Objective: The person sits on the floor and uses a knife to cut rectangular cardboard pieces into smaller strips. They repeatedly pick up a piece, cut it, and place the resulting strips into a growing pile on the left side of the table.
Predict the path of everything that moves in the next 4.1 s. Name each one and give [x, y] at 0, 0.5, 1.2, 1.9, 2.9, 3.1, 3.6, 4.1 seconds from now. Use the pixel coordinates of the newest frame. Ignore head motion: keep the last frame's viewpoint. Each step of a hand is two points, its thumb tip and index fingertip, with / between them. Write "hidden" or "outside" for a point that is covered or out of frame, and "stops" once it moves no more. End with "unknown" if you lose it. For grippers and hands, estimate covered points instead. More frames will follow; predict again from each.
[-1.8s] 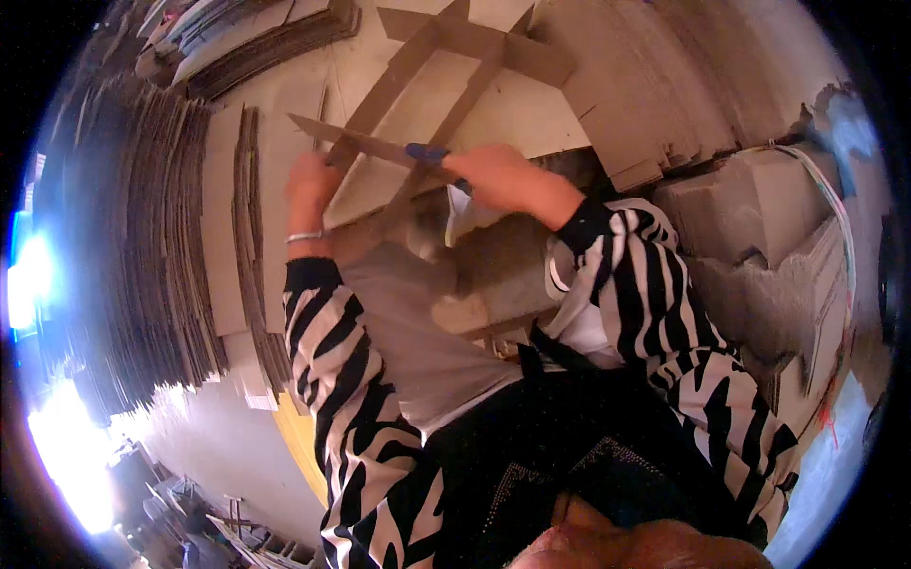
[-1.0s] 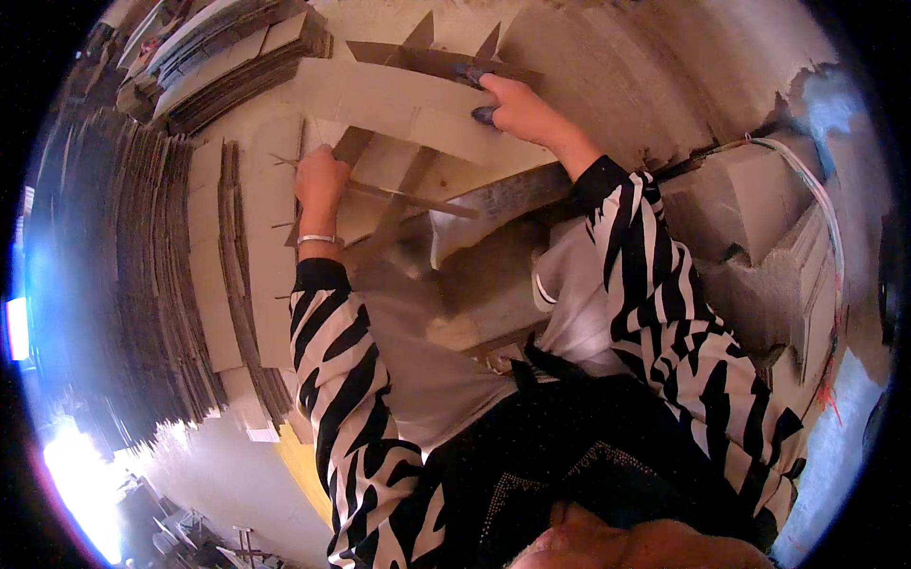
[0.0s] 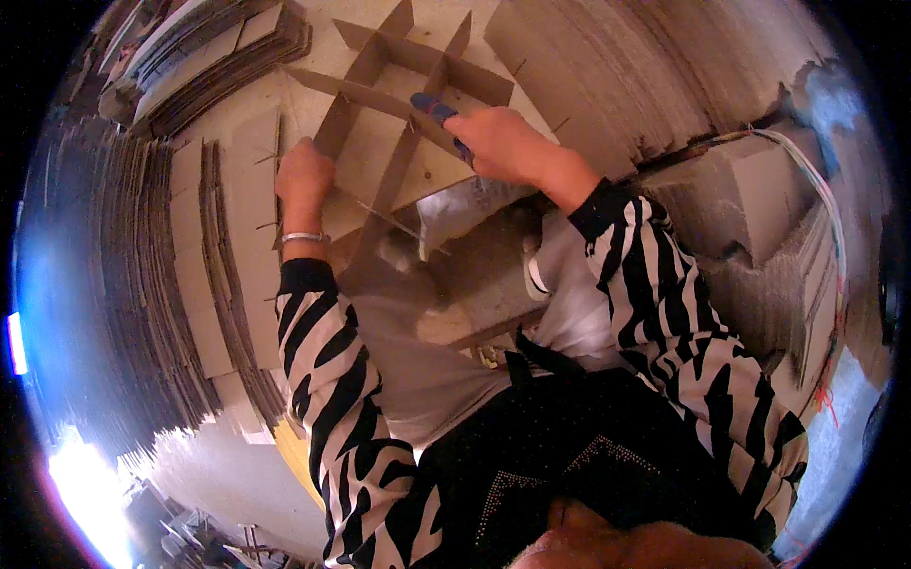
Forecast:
cardboard divider grid: [377, 135] [389, 136] [425, 99] hidden hidden hidden hidden hidden
short slotted cardboard strip: [548, 92] [548, 92] [548, 92] [549, 86] [318, 111] [323, 108] [399, 80] [331, 125]
long slotted cardboard strip: hidden hidden [269, 216] [269, 216] [315, 204] [361, 185] [397, 175] [379, 179]
long slotted cardboard strip: hidden hidden hidden hidden [247, 241] [247, 241] [281, 207] [317, 187]
left hand: [316, 158]/[311, 154] [322, 153]/[316, 150] [400, 172]/[382, 131] [224, 326]/[207, 306] [317, 187]/[318, 182] [355, 165]/[365, 164] [304, 174]/[288, 161] [304, 176]/[314, 165]
right hand: [476, 148]/[458, 131] [480, 149]/[470, 137] [435, 138]/[420, 124] [614, 100]/[614, 82] [428, 139]/[412, 129] [430, 149]/[414, 138] [467, 125]/[447, 108] [435, 152]/[412, 142]

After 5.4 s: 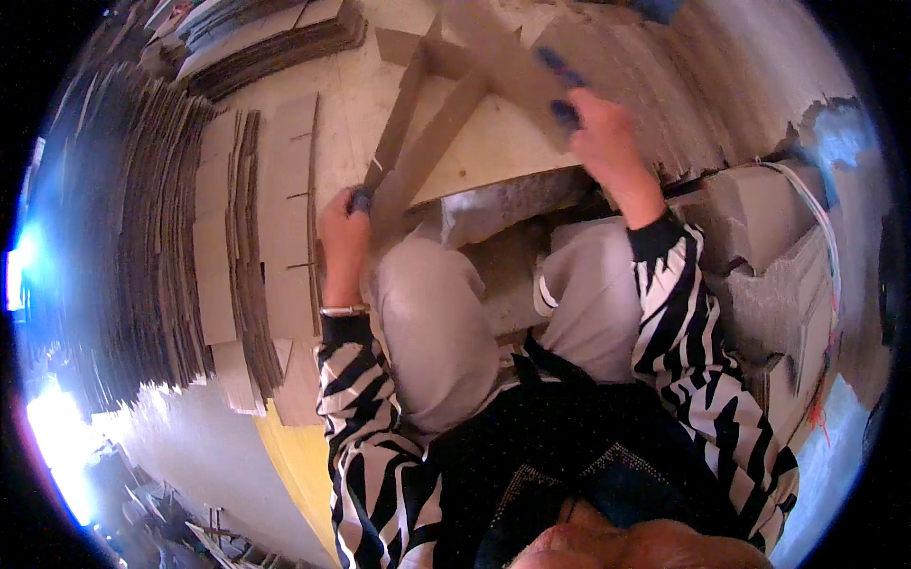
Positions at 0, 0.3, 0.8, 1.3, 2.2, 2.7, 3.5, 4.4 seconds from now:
short slotted cardboard strip: [453, 60] [462, 75] [461, 76] [469, 70] [467, 60] [478, 66] [482, 80] [481, 79]
long slotted cardboard strip: [427, 149] [392, 213] [421, 157] [434, 144] [448, 133] [428, 169] [447, 165] [455, 160]
long slotted cardboard strip: [391, 139] [360, 188] [357, 142] [370, 129] [384, 113] [370, 134] [384, 130] [388, 132]
short slotted cardboard strip: [510, 68] [382, 149] [363, 163] [375, 160] [410, 171] [399, 188] [401, 200] [403, 196]
short slotted cardboard strip: hidden [584, 125] [584, 125] [584, 125] [601, 129] [454, 96] [432, 101] [441, 110]
left hand: [360, 200]/[358, 192] [347, 205]/[344, 194] [337, 190]/[329, 177] [384, 229]/[388, 209] [354, 156]/[346, 146] [349, 153]/[346, 146] [364, 152]/[358, 145] [361, 156]/[357, 153]
right hand: [574, 121]/[571, 100] [452, 154]/[449, 140] [443, 189]/[424, 175] [452, 189]/[438, 184] [630, 169]/[641, 147] [493, 113]/[490, 89] [500, 149]/[485, 136] [506, 164]/[492, 146]

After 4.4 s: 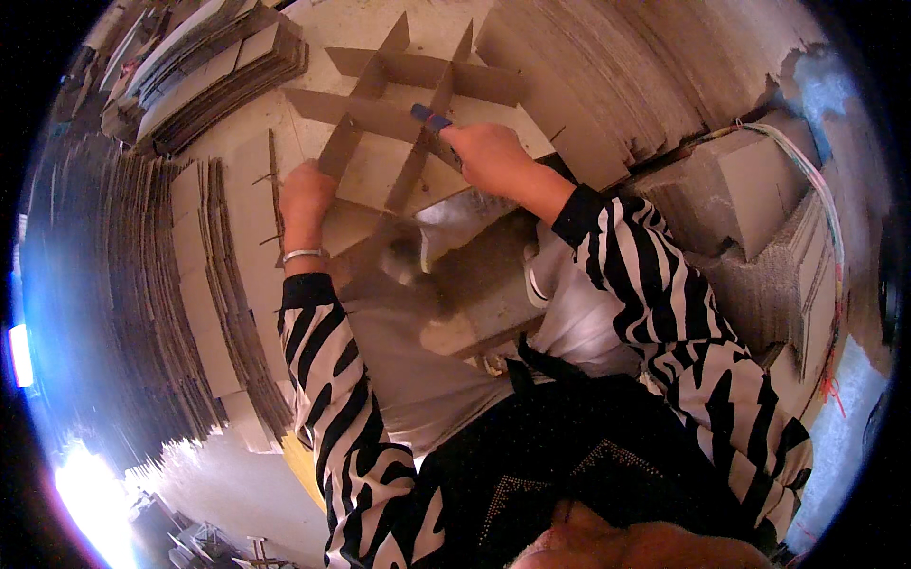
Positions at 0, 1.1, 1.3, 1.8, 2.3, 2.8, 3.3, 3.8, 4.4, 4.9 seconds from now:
long slotted cardboard strip: [416, 159] [234, 161] [112, 232] hidden hidden hidden hidden hidden hidden hidden
short slotted cardboard strip: [548, 92] [552, 93] [555, 96] [462, 64] [420, 109] [326, 139] [369, 150] [365, 137] [374, 145] [402, 125]
long slotted cardboard strip: hidden hidden [251, 288] [251, 288] [270, 238] [323, 215] [399, 222] [400, 220] [406, 204] [396, 208]
long slotted cardboard strip: hidden hidden hidden hidden hidden [275, 251] [275, 251] [284, 243] [337, 194] [346, 214]
left hand: [319, 176]/[316, 173] [236, 199]/[223, 158] [145, 292]/[123, 258] [236, 317]/[223, 307] [289, 212]/[267, 208] [321, 213]/[325, 214] [386, 198]/[392, 188] [296, 221]/[289, 213] [310, 197]/[321, 184] [290, 336]/[273, 313]
right hand: [466, 157]/[448, 140] [611, 140]/[617, 109] [609, 115]/[613, 95] [552, 98]/[545, 77] [489, 145]/[481, 133] [441, 171]/[422, 159] [454, 172]/[443, 156] [457, 172]/[442, 156] [450, 166]/[433, 159] [533, 111]/[538, 89]

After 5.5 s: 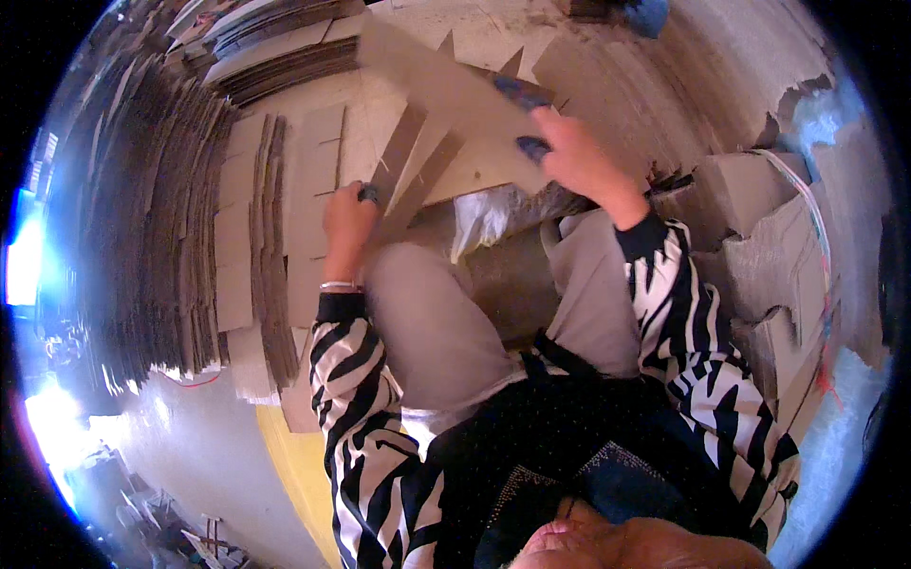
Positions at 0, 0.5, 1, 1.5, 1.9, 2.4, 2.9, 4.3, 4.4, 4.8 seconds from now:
short slotted cardboard strip: [464, 101] [472, 81] [484, 65] [499, 73] [495, 74] [491, 77] [482, 82] [489, 84] [470, 82] hidden
long slotted cardboard strip: [424, 178] [437, 194] [472, 129] [492, 134] [469, 144] [471, 150] [472, 138] [478, 154] [456, 141] [303, 127]
long slotted cardboard strip: [391, 164] [386, 167] [398, 121] [398, 121] [400, 129] [398, 137] [408, 124] [411, 141] [426, 133] hidden
short slotted cardboard strip: [455, 100] [422, 149] [406, 142] [421, 156] [411, 153] [414, 162] [430, 184] [436, 190] [436, 190] hidden
short slotted cardboard strip: hidden [602, 118] [602, 118] [602, 118] [602, 118] [602, 118] [591, 110] [457, 120] [450, 123] hidden
left hand: [375, 199]/[372, 188] [373, 183]/[368, 178] [416, 201]/[415, 192] [428, 193]/[430, 188] [365, 180]/[363, 173] [364, 181]/[361, 171] [392, 155]/[383, 149] [404, 178]/[391, 164] [432, 175]/[420, 157] [314, 167]/[302, 128]
right hand: [540, 146]/[539, 125] [499, 158]/[479, 139] [490, 179]/[471, 166] [499, 195]/[482, 181] [493, 197]/[479, 186] [491, 199]/[482, 187] [631, 149]/[635, 131] [496, 151]/[494, 149] [482, 160]/[479, 160] [625, 168]/[631, 138]

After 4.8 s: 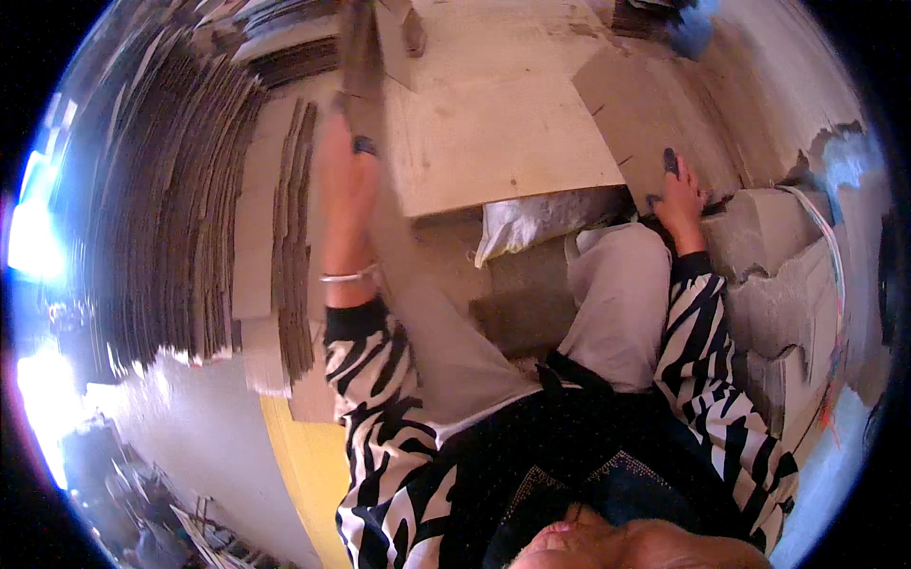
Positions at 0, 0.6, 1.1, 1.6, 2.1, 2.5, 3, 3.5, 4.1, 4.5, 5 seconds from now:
short slotted cardboard strip: [626, 131] [543, 114] [495, 115] [444, 101] [504, 110] [471, 114] [464, 127] [505, 121] [515, 95] [531, 91] [537, 75]
long slotted cardboard strip: hidden [351, 200] [343, 195] [453, 178] [513, 178] [505, 178] [511, 178] [532, 181] [527, 170] stops
long slotted cardboard strip: hidden hidden hidden [373, 186] [373, 186] [372, 181] [413, 175] [440, 182] [437, 163] [453, 151] [434, 159]
short slotted cardboard strip: hidden hidden [644, 131] [644, 131] [644, 131] [644, 131] [644, 131] [644, 131] [644, 131] [641, 128] [513, 91]
left hand: [359, 149]/[349, 107] [283, 264]/[272, 247] [362, 176]/[345, 168] [439, 175]/[445, 175] [413, 154]/[397, 148] [381, 171]/[377, 157] [394, 159]/[403, 161] [375, 218]/[360, 207] [311, 207]/[305, 205] [390, 217]/[389, 204] [410, 183]/[402, 165]
right hand: [663, 187]/[672, 159] [608, 138]/[607, 119] [561, 174]/[549, 160] [519, 164]/[507, 155] [552, 167]/[546, 145] [538, 168]/[523, 153] [523, 178]/[508, 168] [557, 164]/[542, 150] [564, 131]/[553, 112] [668, 183]/[676, 153] [568, 129]/[562, 108]

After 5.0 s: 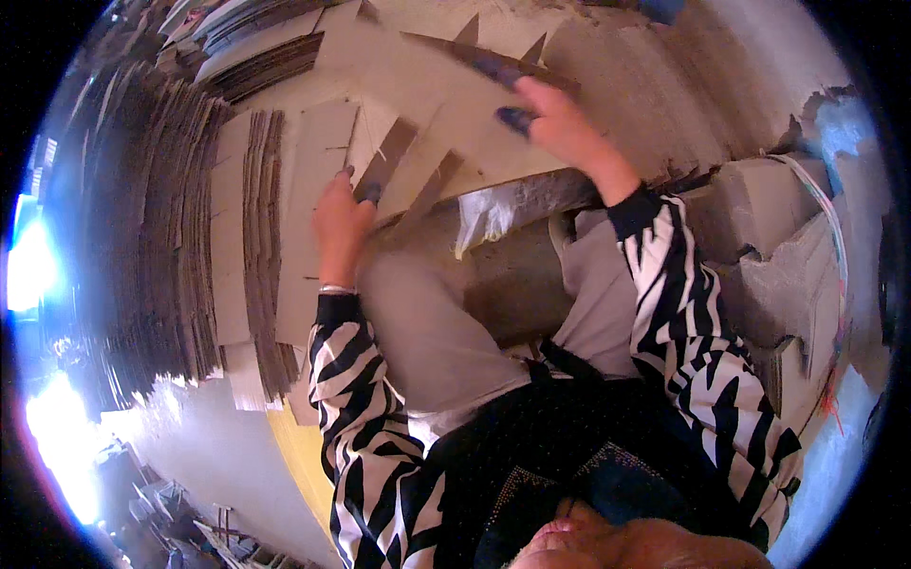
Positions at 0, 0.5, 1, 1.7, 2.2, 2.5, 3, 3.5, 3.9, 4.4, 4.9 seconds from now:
short slotted cardboard strip: [477, 60] [483, 60] [482, 62] [472, 64] [457, 85] [487, 66] [461, 85] [483, 64] [484, 66] [485, 68] [460, 54]
long slotted cardboard strip: [431, 192] [431, 192] [475, 128] [489, 119] [489, 119] [489, 119] [489, 119] [468, 143] [468, 139] [446, 162] [434, 129]
long slotted cardboard strip: [382, 164] [370, 152] [379, 123] [381, 118] [373, 138] [388, 141] [367, 153] [383, 129] [385, 133] [378, 134] hidden
short slotted cardboard strip: [434, 85] [409, 137] [393, 148] [403, 168] [399, 211] [426, 194] [407, 212] [417, 182] [407, 179] [399, 179] hidden
short slotted cardboard strip: hidden [600, 108] [600, 108] [600, 108] [558, 79] [450, 92] [427, 119] [439, 95] [446, 96] [442, 108] hidden
left hand: [361, 192]/[351, 174] [353, 179]/[348, 172] [410, 206]/[409, 194] [354, 172]/[343, 149] [349, 176]/[342, 168] [375, 157]/[371, 150] [352, 177]/[348, 169] [368, 156]/[358, 148] [431, 160]/[429, 154] [324, 176]/[317, 175] [411, 175]/[404, 145]
right hand: [512, 113]/[503, 91] [494, 155]/[476, 140] [489, 180]/[469, 168] [484, 177]/[483, 161] [601, 121]/[597, 98] [520, 113]/[510, 93] [503, 146]/[486, 130] [521, 128]/[506, 114] [523, 121]/[505, 105] [506, 143]/[498, 126] [563, 114]/[568, 95]

